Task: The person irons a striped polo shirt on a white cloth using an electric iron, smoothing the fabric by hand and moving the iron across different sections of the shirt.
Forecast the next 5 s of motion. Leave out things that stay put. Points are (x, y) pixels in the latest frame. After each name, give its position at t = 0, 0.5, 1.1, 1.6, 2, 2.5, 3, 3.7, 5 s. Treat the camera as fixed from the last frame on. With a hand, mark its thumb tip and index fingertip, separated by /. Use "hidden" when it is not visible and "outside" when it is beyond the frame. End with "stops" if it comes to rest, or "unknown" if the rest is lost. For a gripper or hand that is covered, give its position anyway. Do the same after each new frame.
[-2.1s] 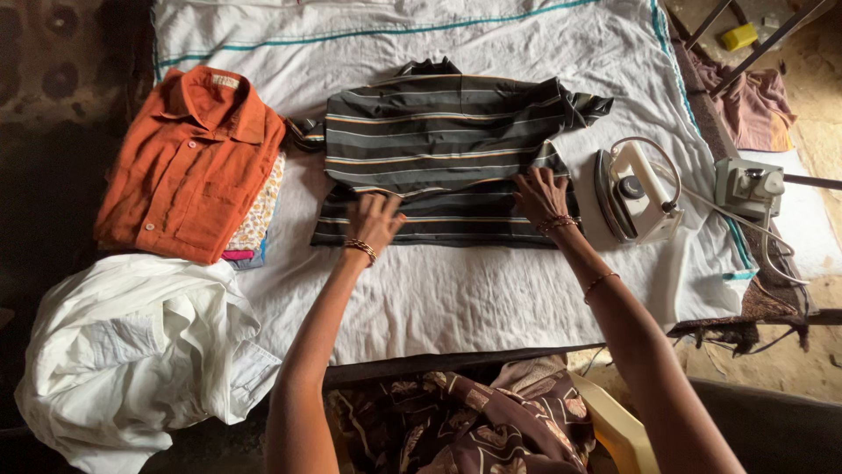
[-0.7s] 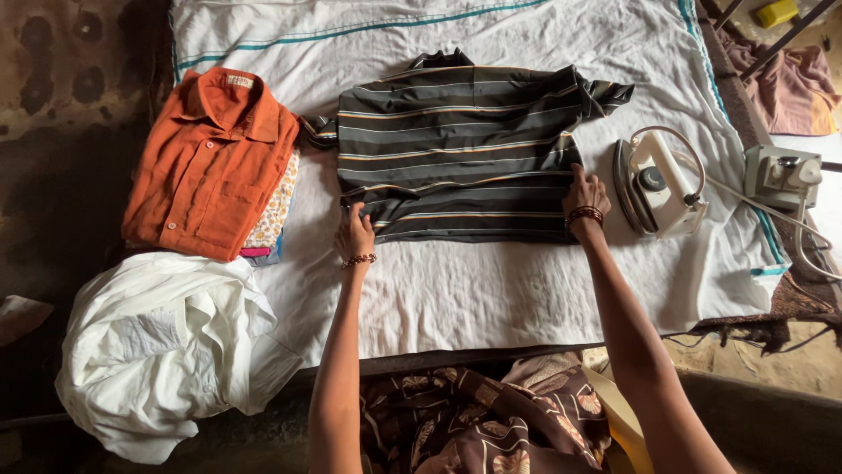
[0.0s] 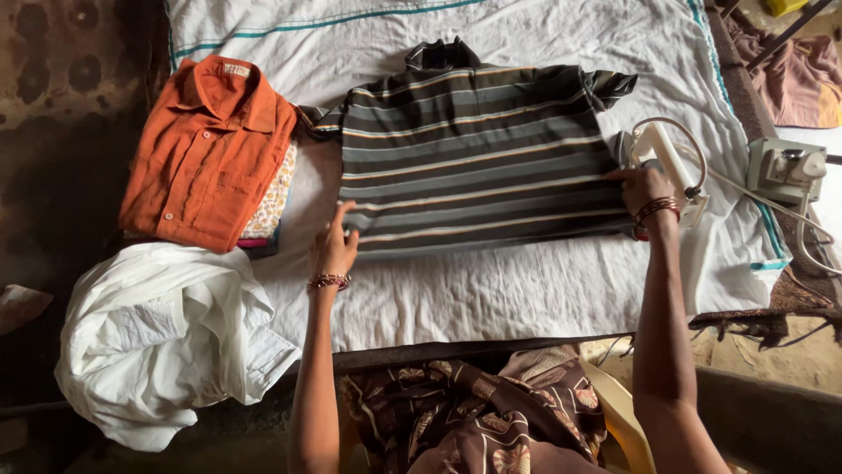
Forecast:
dark striped polo shirt: (474, 158) (471, 177) (473, 183) (471, 175) (468, 179) (476, 191) (472, 155) (473, 127) (476, 133)
left hand: (354, 232)/(351, 205) (351, 273)/(344, 246) (376, 226)/(364, 200) (378, 94)/(370, 90) (370, 74)/(364, 75) (385, 72)/(377, 76) (381, 18)/(377, 17) outside (357, 235)/(360, 217)
right hand: (632, 183)/(610, 178) (628, 220)/(609, 208) (589, 191)/(593, 175) (542, 80)/(540, 80) (529, 71)/(530, 64) (529, 56)/(533, 53) outside outside (618, 229)/(605, 208)

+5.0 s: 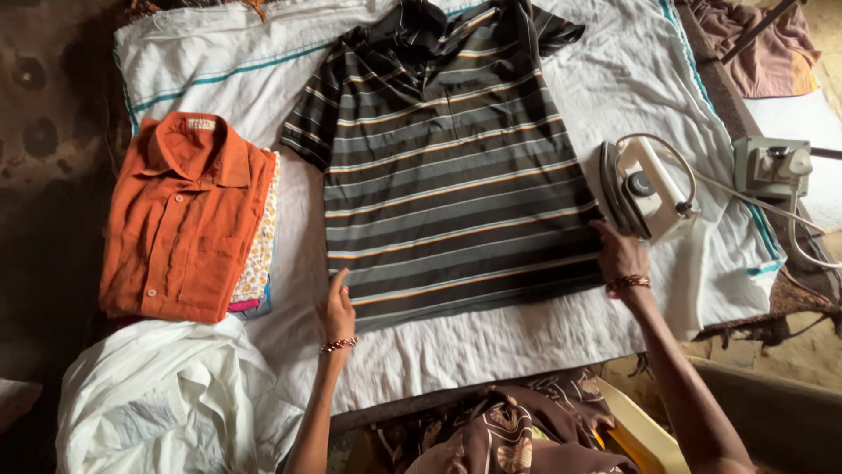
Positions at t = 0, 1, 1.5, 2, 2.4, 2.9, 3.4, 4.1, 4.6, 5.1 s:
white electric iron: (645, 190) (645, 190) (645, 190) (645, 190) (645, 190) (633, 169) (631, 171) (479, 169) (474, 213) (556, 161)
left hand: (344, 287)/(345, 268) (397, 214)/(380, 195) (395, 209)/(378, 190) (394, 209)/(377, 191) (391, 215)/(376, 195) (392, 217)/(377, 197) (390, 217)/(376, 198) (390, 217)/(377, 198) (388, 217)/(374, 198) (371, 223)/(356, 205)
right hand: (608, 242)/(593, 222) (518, 91)/(512, 88) (513, 88)/(518, 89) (672, 101)/(695, 86) (664, 126)/(670, 127) (626, 156)/(635, 138) (615, 149)/(635, 146) (458, 153)/(474, 141) (441, 206)/(457, 189) (530, 145)/(554, 138)

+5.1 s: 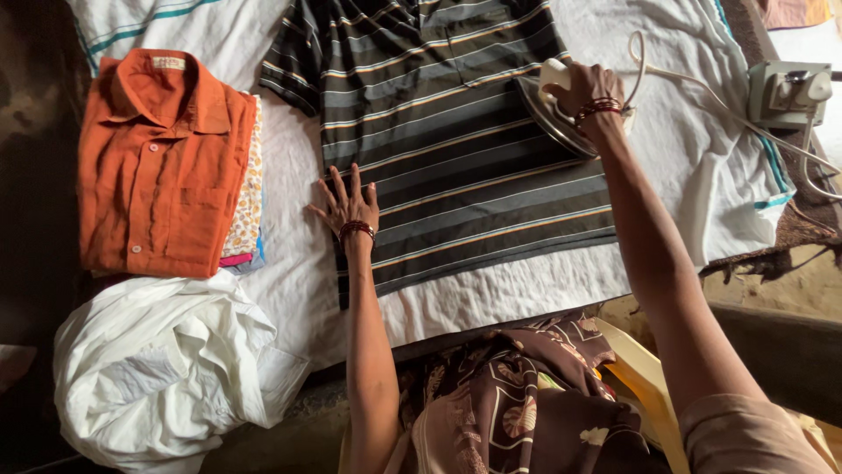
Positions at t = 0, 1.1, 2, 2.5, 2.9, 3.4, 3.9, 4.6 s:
white electric iron: (568, 108) (465, 145) (475, 170) (440, 155) (408, 225) (397, 217) (393, 247) (430, 255)
left hand: (371, 182)/(353, 163) (359, 177)/(338, 158) (332, 197)/(310, 170) (329, 198)/(332, 187) (327, 191)/(334, 185) (310, 179)/(336, 185) (304, 179)/(334, 187) (329, 187)/(331, 188)
right hand: (542, 90)/(568, 82) (430, 142)/(456, 126) (443, 169)/(462, 152) (405, 149)/(428, 130) (385, 238)/(398, 213) (371, 235)/(382, 207) (371, 265)/(374, 237) (410, 273)/(416, 246)

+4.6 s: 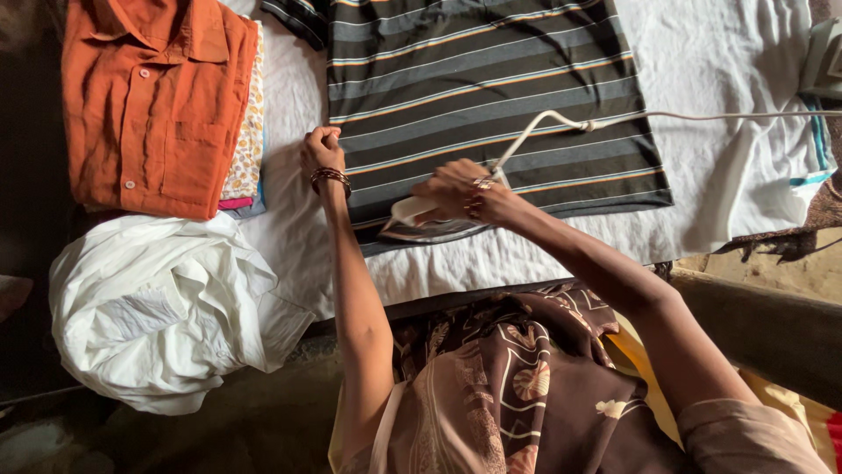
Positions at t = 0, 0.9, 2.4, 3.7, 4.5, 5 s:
dark striped polo shirt: (480, 76) (483, 84) (485, 83) (480, 66) (469, 47) (468, 48)
white electric iron: (441, 211) (563, 140) (554, 186) (497, 120) (421, 113) (405, 82)
left hand: (333, 133)/(335, 134) (523, 260)/(537, 223) (460, 109)/(430, 87) (342, 121)/(315, 103) (336, 108)/(327, 112) (331, 107)/(324, 109)
right hand: (417, 229)/(425, 201) (533, 134)/(557, 116) (527, 188)/(545, 168) (460, 114)/(487, 101) (389, 117)/(405, 89) (381, 87)/(391, 61)

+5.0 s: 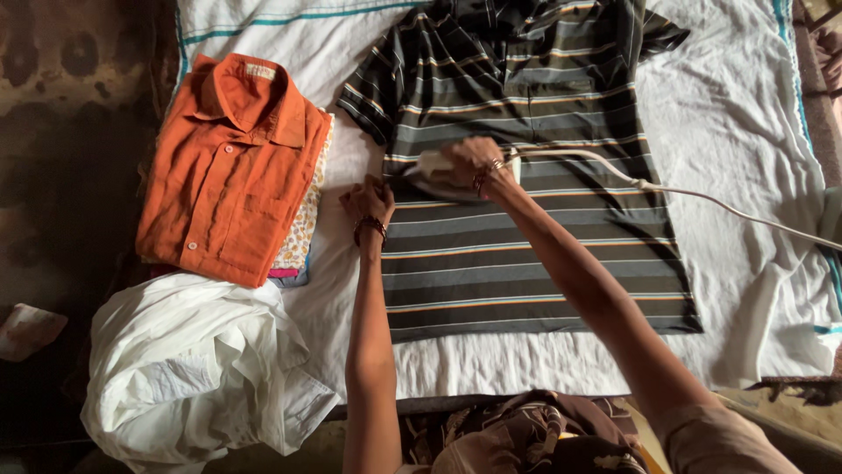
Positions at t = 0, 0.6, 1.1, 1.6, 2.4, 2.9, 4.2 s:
white electric iron: (458, 174) (453, 148) (452, 170) (498, 138) (555, 118) (571, 127) (554, 173)
right hand: (435, 176)/(447, 154) (427, 148)/(444, 125) (426, 174)/(445, 157) (465, 131)/(489, 120) (524, 104)/(549, 90) (544, 119)/(566, 102) (526, 161)/(548, 154)

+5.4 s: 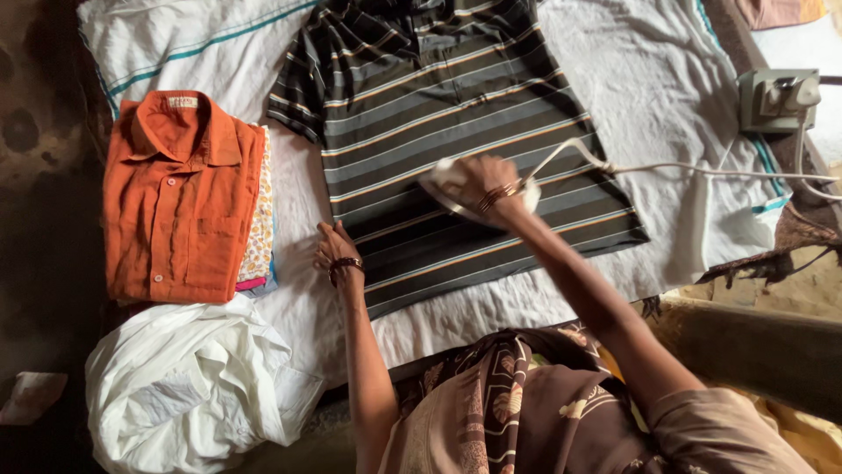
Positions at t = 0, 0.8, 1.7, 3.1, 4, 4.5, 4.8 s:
dark striped polo shirt: (454, 132) (458, 139) (461, 147) (466, 147) (470, 153) (462, 155) (460, 157)
white electric iron: (479, 191) (502, 229) (562, 205) (409, 246) (409, 260) (497, 242) (548, 211)
left hand: (338, 221)/(332, 235) (342, 220)/(336, 237) (345, 210)/(336, 225) (340, 214)/(336, 221) (340, 214)/(336, 220) (336, 218)/(331, 225) (397, 205)/(378, 191)
right hand: (444, 187)/(463, 171) (468, 221)/(492, 208) (534, 195)/(554, 181) (379, 251)/(390, 231) (386, 280)/(398, 251) (478, 254)/(484, 231) (528, 215)/(536, 190)

